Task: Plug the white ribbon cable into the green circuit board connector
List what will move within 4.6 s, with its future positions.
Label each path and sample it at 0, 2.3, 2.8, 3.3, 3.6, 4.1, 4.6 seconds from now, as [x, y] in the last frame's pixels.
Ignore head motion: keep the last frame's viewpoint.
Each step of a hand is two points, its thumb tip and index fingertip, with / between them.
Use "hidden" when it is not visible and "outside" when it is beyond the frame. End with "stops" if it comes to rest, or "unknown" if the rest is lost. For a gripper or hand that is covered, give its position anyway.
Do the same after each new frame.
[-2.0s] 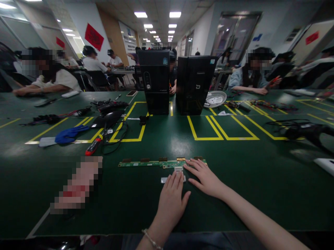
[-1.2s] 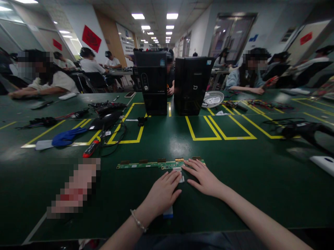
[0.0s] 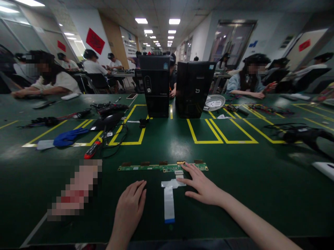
long green circuit board: [163, 167] [292, 160] [295, 163] stops
white ribbon cable: [169, 194] [276, 161] [277, 165] [254, 178] [241, 187] [163, 201] [162, 202]
right hand: [186, 195]/[177, 180] [290, 173]/[294, 172] [292, 172]/[302, 174] unknown

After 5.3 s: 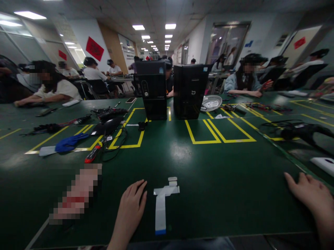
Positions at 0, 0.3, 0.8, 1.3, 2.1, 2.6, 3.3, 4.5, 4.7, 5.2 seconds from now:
long green circuit board: [292, 160] [292, 159] [287, 157] [251, 161] [179, 166] [169, 167] [153, 171] [157, 170] stops
white ribbon cable: [161, 203] [161, 203] [161, 203] [161, 203] [161, 203] [161, 203] [161, 203] [164, 190] stops
left hand: [145, 192]/[147, 182] [145, 192]/[147, 182] [144, 191]/[147, 182] [145, 192]/[147, 181] [145, 191]/[147, 182] [145, 192]/[148, 182] [146, 191]/[149, 182] [182, 197]/[181, 183] stops
right hand: [287, 173]/[301, 176] [289, 175]/[303, 176] [285, 165]/[297, 170] [250, 178]/[256, 168] [216, 180]/[211, 167] [206, 180]/[200, 166] [187, 179]/[181, 169] [186, 184]/[179, 171] [185, 184]/[179, 171] [186, 187]/[179, 171]

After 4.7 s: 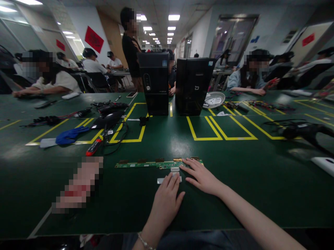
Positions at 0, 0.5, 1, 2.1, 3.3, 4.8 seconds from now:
long green circuit board: [159, 165] [159, 165] [160, 164] [160, 163] [161, 164] [292, 155]
white ribbon cable: [165, 185] [165, 185] [165, 192] [164, 190] [164, 190] [275, 155]
left hand: [182, 191]/[181, 177] [181, 191]/[181, 177] [177, 189]/[182, 177] [157, 178]/[163, 169] [140, 188]/[143, 178] [140, 187]/[142, 178]
right hand: [186, 179]/[180, 167] [186, 182]/[180, 167] [186, 183]/[180, 167] [186, 181]/[179, 166] [183, 192]/[174, 174] [286, 166]/[294, 165]

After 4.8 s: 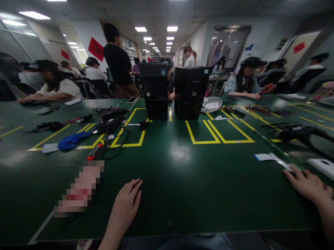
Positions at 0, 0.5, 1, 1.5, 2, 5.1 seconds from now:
long green circuit board: [289, 157] [289, 157] [289, 158] [289, 158] [289, 158] [264, 159]
white ribbon cable: [272, 158] [274, 160] [275, 163] [269, 165] [201, 173] [164, 201]
left hand: [140, 191]/[142, 181] [140, 191]/[142, 181] [140, 191]/[143, 181] [140, 191]/[143, 181] [140, 191]/[143, 181] [163, 198]/[170, 191]

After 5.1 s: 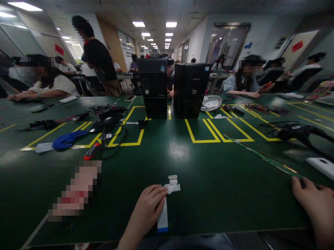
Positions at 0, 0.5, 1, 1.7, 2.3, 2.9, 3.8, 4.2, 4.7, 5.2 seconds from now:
long green circuit board: [264, 158] [253, 160] [243, 163] [170, 170] [162, 167] stops
white ribbon cable: [164, 201] [164, 201] [164, 201] [164, 201] [164, 201] [167, 200] [169, 188] stops
left hand: [163, 198]/[170, 191] [163, 198]/[171, 190] [163, 198]/[171, 191] [163, 198]/[172, 191] [163, 199]/[171, 192] [166, 198]/[174, 191] [185, 196]/[184, 182] stops

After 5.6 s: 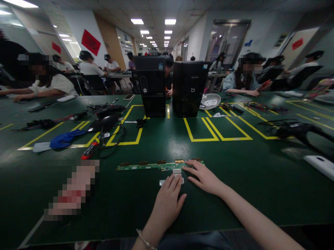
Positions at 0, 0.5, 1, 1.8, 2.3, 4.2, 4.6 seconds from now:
long green circuit board: [160, 166] [161, 165] [161, 166] [161, 166] [161, 166] hidden [277, 150]
white ribbon cable: [168, 186] [167, 186] [168, 193] [168, 194] [167, 192] hidden [264, 153]
left hand: [184, 193]/[183, 179] [184, 195]/[183, 179] [182, 194]/[183, 179] [172, 185]/[176, 173] [143, 194]/[146, 184] [144, 193]/[147, 182] [143, 193]/[147, 181]

